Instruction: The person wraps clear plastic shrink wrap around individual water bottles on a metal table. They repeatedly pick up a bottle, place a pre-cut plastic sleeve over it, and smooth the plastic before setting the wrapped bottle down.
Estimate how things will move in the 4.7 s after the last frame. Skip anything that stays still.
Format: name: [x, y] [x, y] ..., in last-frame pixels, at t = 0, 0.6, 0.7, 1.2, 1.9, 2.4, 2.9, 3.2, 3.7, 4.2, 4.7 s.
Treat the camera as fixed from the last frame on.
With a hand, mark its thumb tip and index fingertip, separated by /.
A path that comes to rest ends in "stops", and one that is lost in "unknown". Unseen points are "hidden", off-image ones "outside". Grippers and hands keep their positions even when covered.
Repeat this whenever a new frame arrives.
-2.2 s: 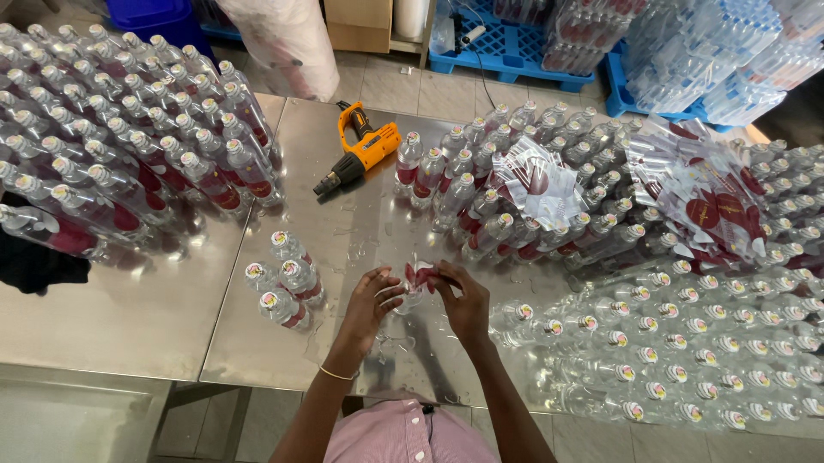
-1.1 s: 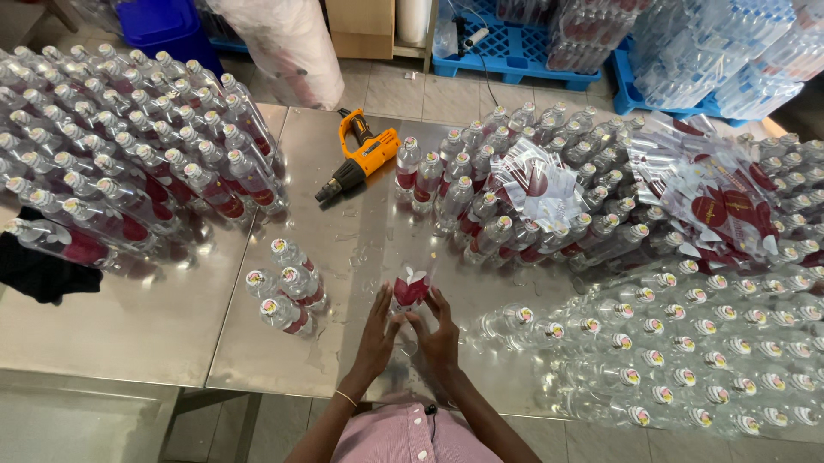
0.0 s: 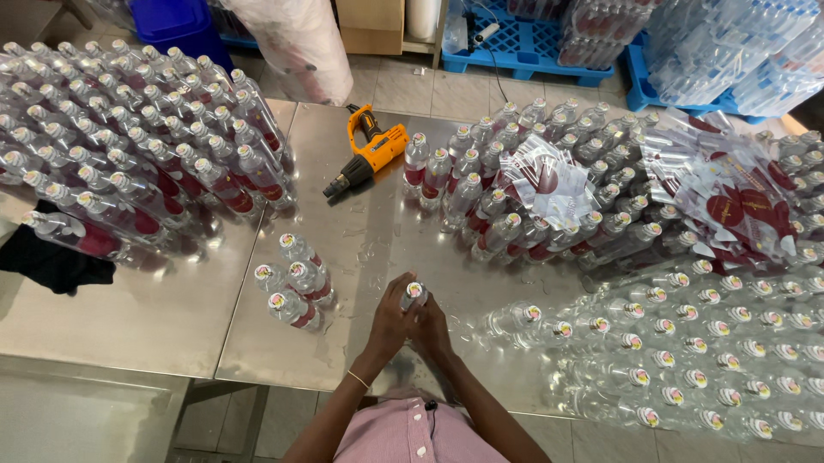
clear water bottle: [413, 300] [391, 306] [372, 310] [312, 303] stops
clear water bottle: [514, 320] [514, 320] [514, 320] [514, 320] [514, 320] [531, 319] [434, 294] [422, 291] [417, 305] stops
maroon and clear plastic sleeve: [412, 307] [392, 315] [373, 319] [318, 314] [324, 307] stops
maroon and clear plastic sleeve: hidden hidden hidden hidden hidden [559, 196] [512, 211] [477, 256] [441, 290] [425, 272] [424, 277]
left hand: [420, 302]/[415, 275] [402, 305]/[391, 286] [383, 309]/[366, 291] [302, 325]/[264, 300] [384, 346]/[379, 341] [537, 324]/[542, 306] [434, 293]/[439, 277] [429, 300]/[425, 272] [444, 293]/[437, 262] [442, 280]/[418, 260] [393, 278]/[398, 269]
right hand: [405, 307]/[411, 291] [384, 310]/[388, 291] [369, 317]/[376, 291] [300, 323]/[319, 276] [552, 231]/[544, 199] [562, 215]/[562, 209] [543, 225]/[542, 220] [492, 247]/[489, 227] [456, 269]/[452, 248] [436, 288]/[447, 262] [438, 280]/[439, 260]

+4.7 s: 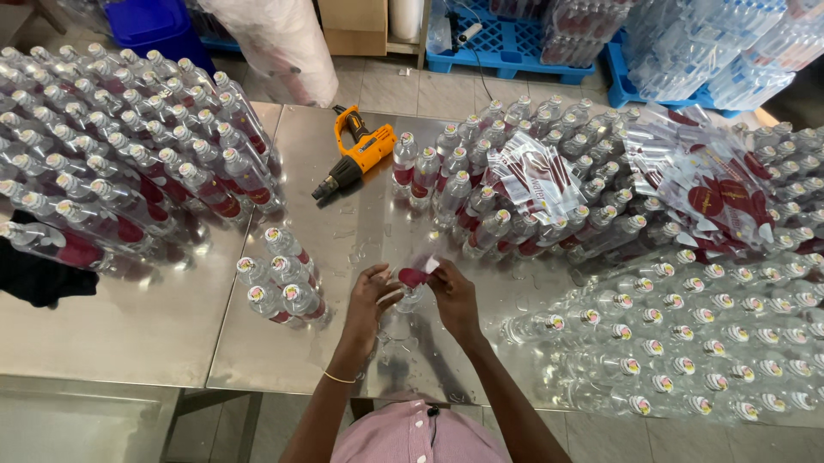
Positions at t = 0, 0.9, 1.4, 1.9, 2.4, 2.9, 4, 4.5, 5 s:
clear water bottle: [408, 297] [407, 291] [412, 293] [413, 292] [411, 294] [340, 338] [296, 324] stops
clear water bottle: [532, 328] [532, 328] [532, 328] [532, 328] [532, 328] [532, 328] [532, 328] [550, 330] [468, 315]
maroon and clear plastic sleeve: [415, 273] [408, 291] [412, 301] [411, 302] [410, 303] [347, 347] [310, 329] stops
left hand: [384, 275]/[388, 266] [392, 286]/[395, 274] [396, 311]/[394, 281] [417, 299]/[410, 271] [420, 296]/[411, 276] [348, 345]/[339, 322] [358, 339]/[315, 328] [566, 347]/[569, 313] [483, 318]/[485, 299]
right hand: [428, 276]/[429, 256] [416, 297]/[419, 268] [404, 306]/[422, 277] [398, 307]/[410, 281] [397, 308]/[408, 287] [343, 356]/[344, 319] [545, 218]/[541, 189] [557, 205]/[554, 199] [560, 198]/[560, 191]

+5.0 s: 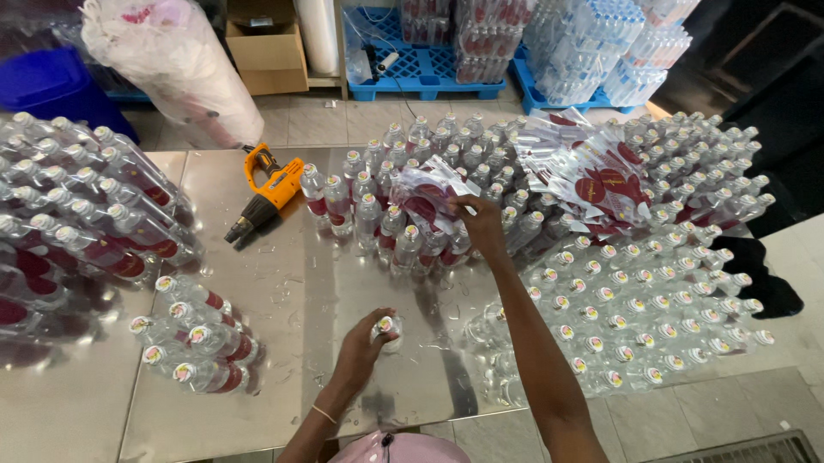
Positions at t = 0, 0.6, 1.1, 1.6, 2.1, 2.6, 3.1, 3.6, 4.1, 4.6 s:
clear water bottle: [386, 333] [333, 331] [329, 332] [323, 341] [323, 341] [323, 341] [323, 341] [328, 330] [340, 337] [340, 334]
maroon and clear plastic sleeve: [426, 199] [376, 226] [350, 349] [353, 310] [341, 295] [336, 314] [344, 321] [344, 326] [350, 336] [348, 342]
left hand: [395, 334]/[395, 315] [341, 332]/[338, 304] [332, 336]/[357, 300] [331, 320]/[329, 295] [345, 315]/[334, 301] [291, 309]/[316, 306] [314, 327]/[315, 317] [327, 348]/[323, 319] [334, 358]/[323, 329] [347, 340]/[336, 314]
right hand: [448, 206]/[447, 200] [395, 227]/[386, 219] [358, 313]/[360, 322] [382, 277]/[377, 263] [340, 323]/[350, 298] [345, 316]/[348, 301] [355, 324]/[350, 308] [345, 339]/[346, 319] [339, 352]/[354, 325] [330, 349]/[342, 326]

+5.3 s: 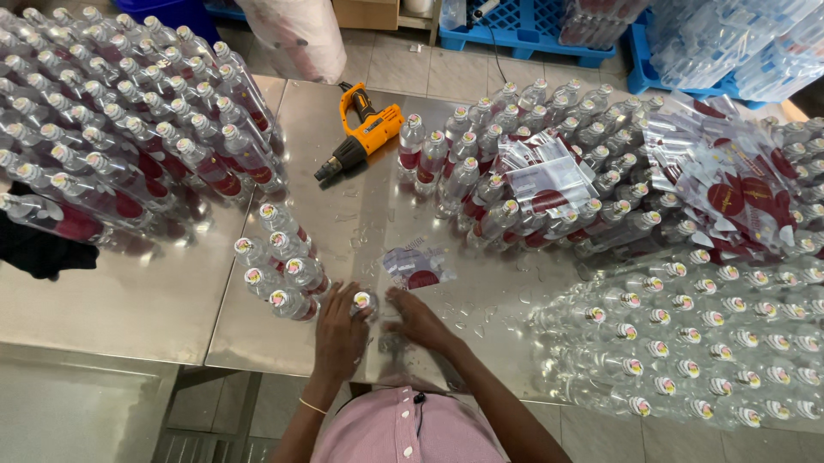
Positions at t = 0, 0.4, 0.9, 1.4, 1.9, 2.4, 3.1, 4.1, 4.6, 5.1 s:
clear water bottle: [363, 307] [327, 296] stops
clear water bottle: [569, 318] [569, 318] [569, 318] [569, 318] [569, 318] [569, 318] [459, 309] [418, 309] stops
maroon and clear plastic sleeve: [366, 316] [333, 306] stops
maroon and clear plastic sleeve: [417, 268] [407, 267] [405, 274] [407, 277] [443, 282] [443, 302] [405, 290] [436, 284] [420, 306] [437, 308]
left hand: [372, 312]/[363, 291] [333, 299]/[312, 284] [364, 317]/[359, 293] [374, 333]/[370, 311] [405, 333]/[409, 317] [411, 295]/[410, 288] [396, 282]/[387, 277] [394, 287]/[409, 277] [403, 297]/[408, 294] [399, 305]/[395, 298]
right hand: [384, 325]/[387, 291] [413, 281]/[408, 272] [408, 279]/[409, 268] [402, 281]/[412, 257] [451, 276]/[449, 261] [545, 319]/[564, 301] [451, 302]/[468, 297] [436, 291]/[439, 276] [438, 299]/[435, 289] [456, 308]/[448, 305]

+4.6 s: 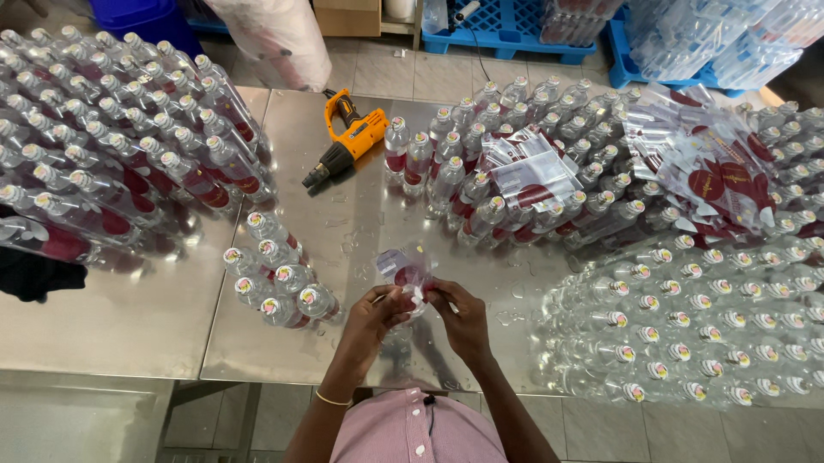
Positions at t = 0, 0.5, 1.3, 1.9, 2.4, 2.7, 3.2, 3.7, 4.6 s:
clear water bottle: [408, 306] [408, 306] [408, 306] [408, 306] [412, 305] [412, 307] [412, 309] [385, 294] [320, 263]
maroon and clear plastic sleeve: [408, 296] [426, 303] [414, 301] [412, 307] [419, 305] [412, 312] [412, 318] [386, 304] [327, 273]
left hand: [396, 294]/[401, 292] [393, 303]/[389, 297] [395, 300]/[386, 293] [395, 302]/[391, 296] [400, 320]/[396, 291] [394, 322]/[391, 295] [420, 313]/[411, 286] [394, 298]/[381, 277] [370, 336]/[374, 315]
right hand: [430, 294]/[427, 284] [449, 303]/[442, 300] [438, 300]/[432, 296] [431, 303]/[427, 301] [422, 320]/[430, 297] [411, 320]/[420, 300] [404, 321]/[411, 298] [375, 310]/[382, 287] [397, 266]/[398, 260]

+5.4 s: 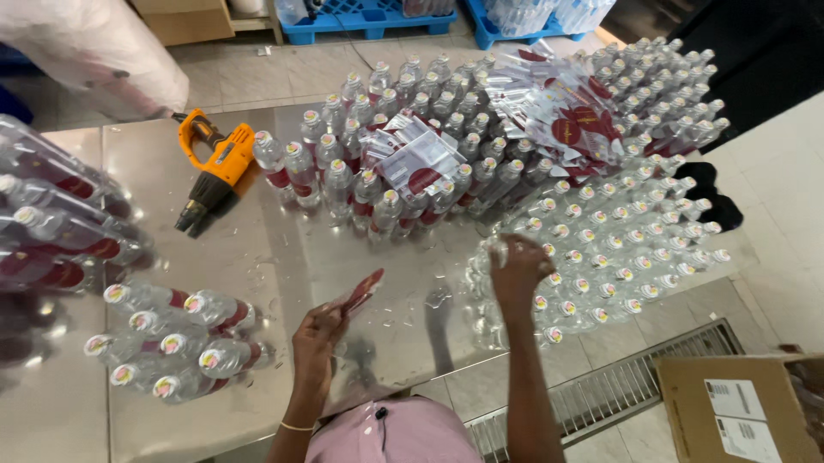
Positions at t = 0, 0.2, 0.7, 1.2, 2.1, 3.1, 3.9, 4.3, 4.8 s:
clear water bottle: [494, 256] [508, 253] [366, 291] [344, 316] [344, 316] [345, 313] [341, 314] [317, 315] [253, 334]
maroon and clear plastic sleeve: [359, 295] [348, 307] [311, 319] [300, 327] [339, 301] [348, 309] [344, 321] [321, 323] [262, 340]
left hand: [337, 312]/[337, 305] [325, 308]/[316, 294] [292, 308]/[284, 312] [286, 308]/[278, 319] [307, 313]/[315, 305] [336, 331]/[322, 304] [348, 311]/[334, 290] [326, 313]/[310, 295] [263, 331]/[245, 306]
right hand: [487, 254]/[498, 239] [502, 245]/[516, 240] [361, 290]/[372, 278] [347, 313]/[345, 290] [360, 294]/[353, 283] [355, 323]/[355, 298] [337, 327]/[342, 306] [314, 329]/[318, 306] [308, 297]/[292, 272]

